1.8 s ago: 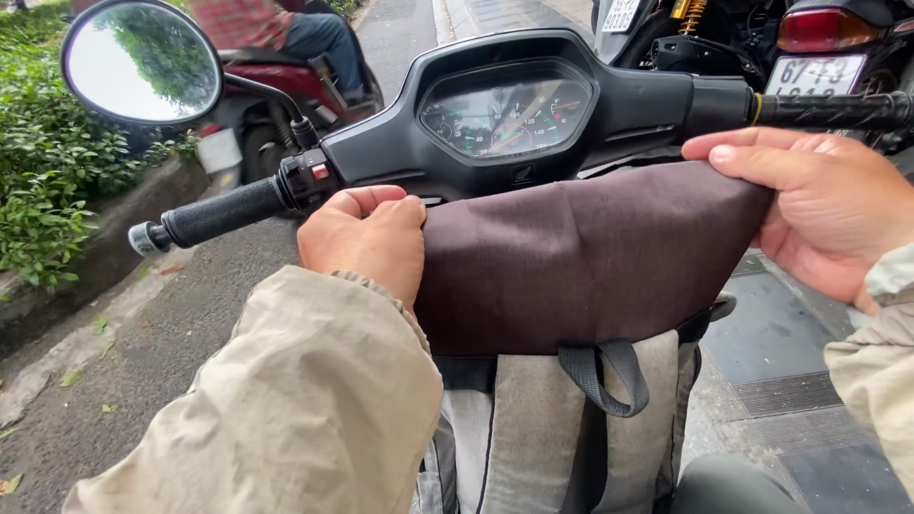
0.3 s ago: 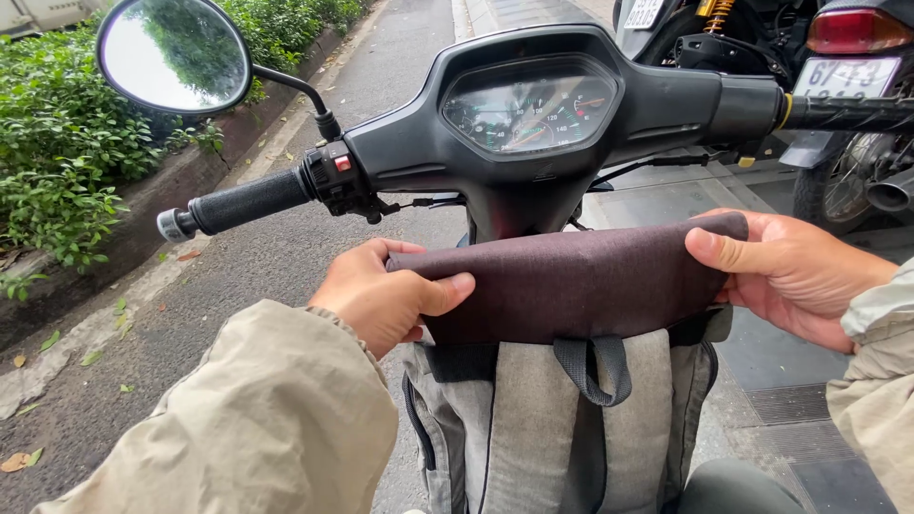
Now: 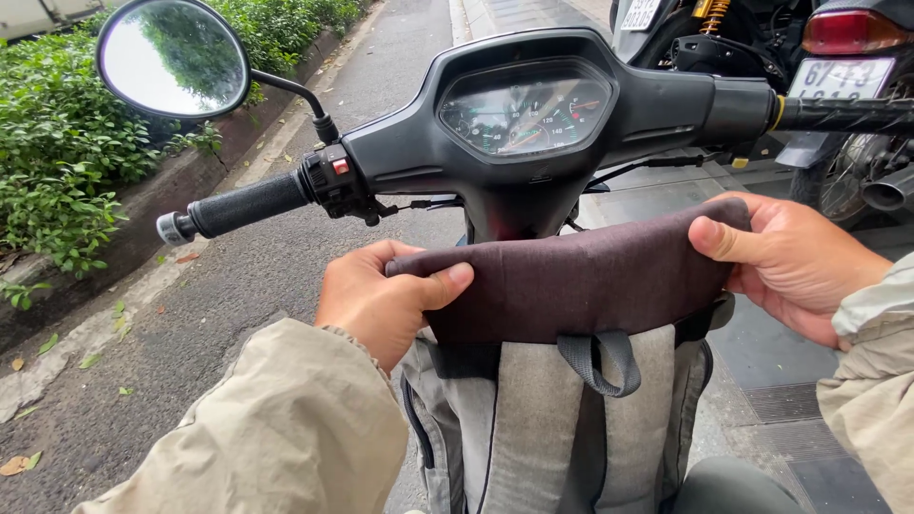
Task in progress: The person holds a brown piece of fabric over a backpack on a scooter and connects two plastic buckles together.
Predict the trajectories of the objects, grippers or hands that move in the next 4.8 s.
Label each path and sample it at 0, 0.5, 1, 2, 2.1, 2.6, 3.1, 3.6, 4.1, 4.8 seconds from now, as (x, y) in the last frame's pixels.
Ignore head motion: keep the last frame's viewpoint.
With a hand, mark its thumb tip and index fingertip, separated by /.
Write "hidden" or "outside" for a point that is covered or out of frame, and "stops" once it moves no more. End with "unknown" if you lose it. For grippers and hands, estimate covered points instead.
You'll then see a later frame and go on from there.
brown fabric backpack flap with buckles: (571, 283) (581, 281) (573, 285) (580, 276) (581, 279) (577, 264) (590, 248) (592, 253) (584, 250) (596, 248)
left hand: (463, 275)/(445, 272) (451, 225)/(437, 273) (438, 236)/(427, 257) (442, 230)/(433, 229) (450, 222)/(444, 223) (445, 231)/(417, 166) (452, 188)/(447, 153) (453, 187)/(450, 151) (462, 207)/(458, 164) (461, 185)/(476, 118)
right hand: (698, 220)/(676, 227) (708, 186)/(701, 204) (668, 240)/(653, 258) (707, 214)/(676, 208) (703, 205)/(678, 196) (702, 199)/(669, 213) (730, 179)/(701, 160) (753, 142)/(671, 207) (734, 193)/(724, 173) (764, 154)/(719, 110)

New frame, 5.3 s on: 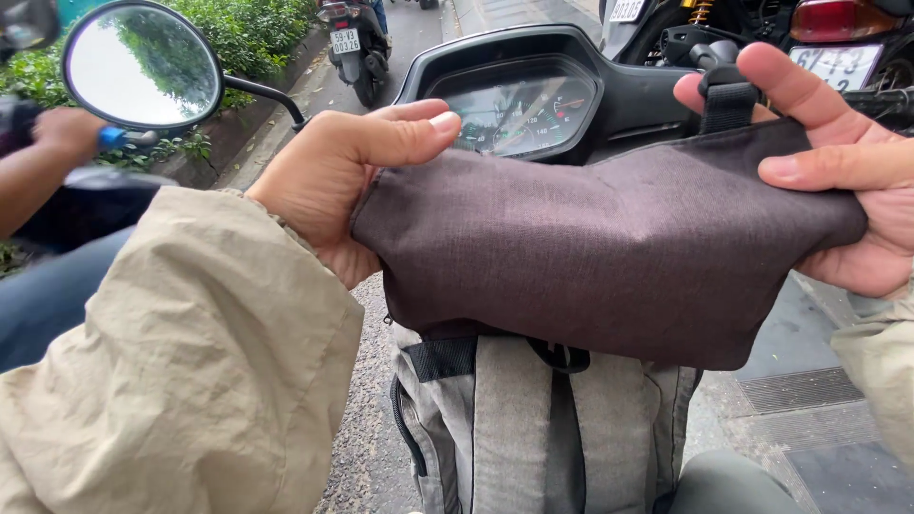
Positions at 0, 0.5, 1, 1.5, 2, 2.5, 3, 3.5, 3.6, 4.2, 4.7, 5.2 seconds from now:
brown fabric backpack flap with buckles: (600, 250) (588, 245) (591, 260) (586, 260) (602, 233) (615, 292) (597, 315) (586, 323) (587, 323) (582, 331) stops
left hand: (442, 116)/(458, 110) (476, 75)/(487, 2) (471, 75)/(449, 34) (464, 111)/(469, 80) (506, 14)/(495, 7) (641, 89)/(633, 108) (638, 159)/(614, 204) (610, 180)/(578, 226) (606, 181)/(575, 228) (638, 187)/(591, 240) (632, 182)/(591, 243) (632, 176)/(591, 242)
right hand: (761, 181)/(745, 61) (774, 104)/(759, 81) (763, 91)/(738, 57) (749, 114)/(736, 85) (825, 18)/(769, 81) (687, 82)/(662, 107) (691, 135)/(658, 166) (663, 146)/(633, 184) (671, 137)/(646, 176) (645, 153)/(619, 192) (647, 136)/(632, 174) (635, 143)/(610, 178)

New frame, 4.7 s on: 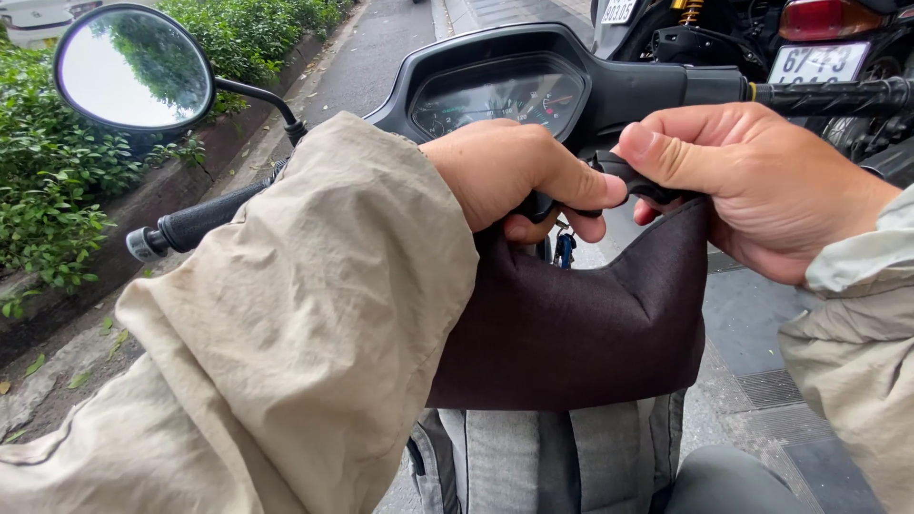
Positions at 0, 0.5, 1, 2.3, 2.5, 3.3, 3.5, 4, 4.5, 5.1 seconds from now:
brown fabric backpack flap with buckles: (574, 331) (573, 330) (572, 334) (575, 342) (575, 346) stops
left hand: (622, 182)/(582, 243) (622, 175)/(582, 242) (611, 165)/(580, 230) (543, 194)/(557, 211) (489, 152)/(506, 171) (413, 234)/(423, 241) (415, 241)/(424, 250) (418, 252)/(426, 262) (422, 258)/(427, 269) (430, 262)/(434, 274)
right hand: (636, 137)/(621, 175) (625, 143)/(600, 178) (628, 146)/(596, 174) (613, 161)/(587, 187) (612, 164)/(589, 198) (612, 165)/(590, 197) (612, 166)/(589, 201) (614, 171)/(589, 195) (605, 160)/(582, 191) (611, 162)/(588, 190)

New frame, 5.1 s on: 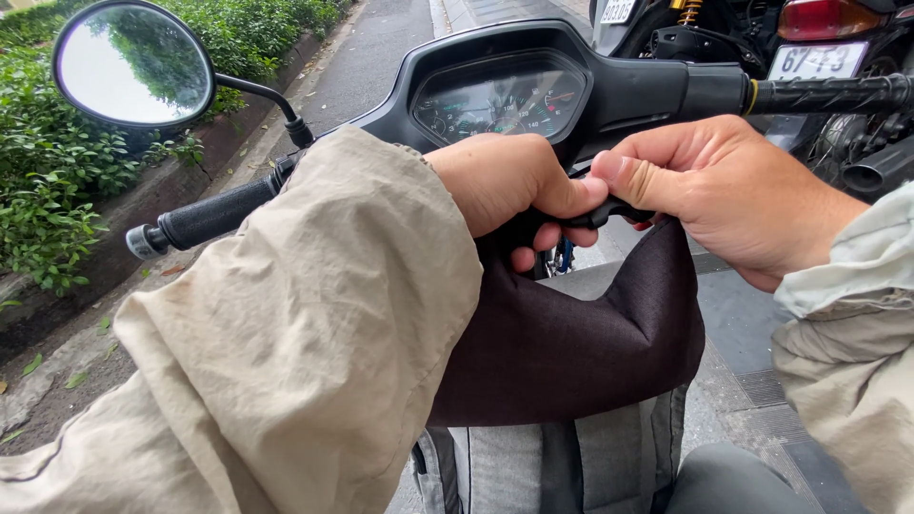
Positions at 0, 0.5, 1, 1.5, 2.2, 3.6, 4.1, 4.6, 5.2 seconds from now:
brown fabric backpack flap with buckles: (574, 354) (576, 354) (573, 353) (573, 351) (569, 348) (593, 339) (598, 349) (602, 337) (598, 337)
left hand: (430, 262)/(434, 274) (439, 263)/(441, 277) (445, 264)/(445, 281) (448, 266)/(446, 282) (619, 186)/(586, 235) (456, 215)/(453, 235) (521, 214)/(514, 241) (553, 214)/(548, 240) (548, 203)/(555, 221)
right hand: (609, 163)/(587, 191) (612, 161)/(589, 189) (609, 158)/(590, 195) (606, 170)/(580, 198) (612, 149)/(594, 188) (609, 164)/(605, 176) (590, 177)/(587, 176) (617, 155)/(609, 179) (619, 160)/(625, 190)

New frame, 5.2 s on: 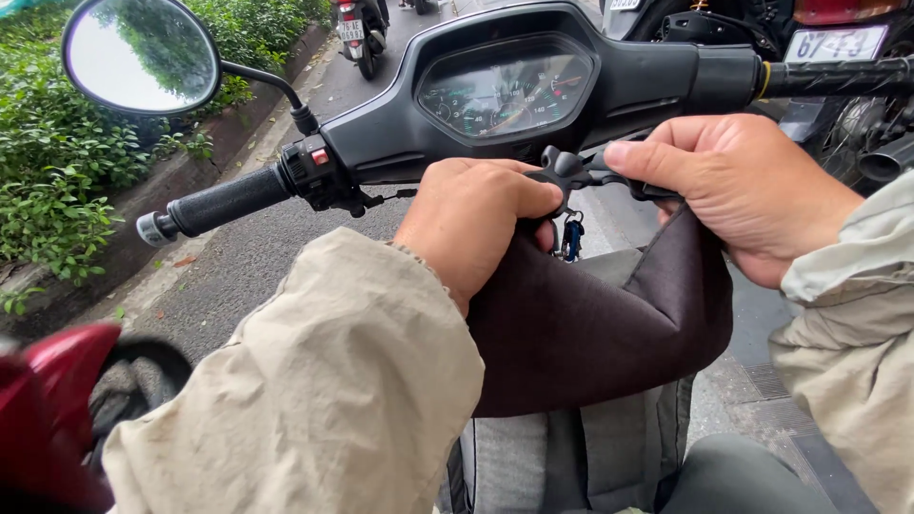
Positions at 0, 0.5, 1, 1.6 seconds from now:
left hand: (550, 197)/(557, 215) (550, 183)/(545, 222) (600, 171)/(576, 215) (610, 188)/(589, 228)
right hand: (622, 152)/(627, 183) (617, 152)/(612, 185) (635, 187)/(623, 211) (637, 178)/(627, 209)

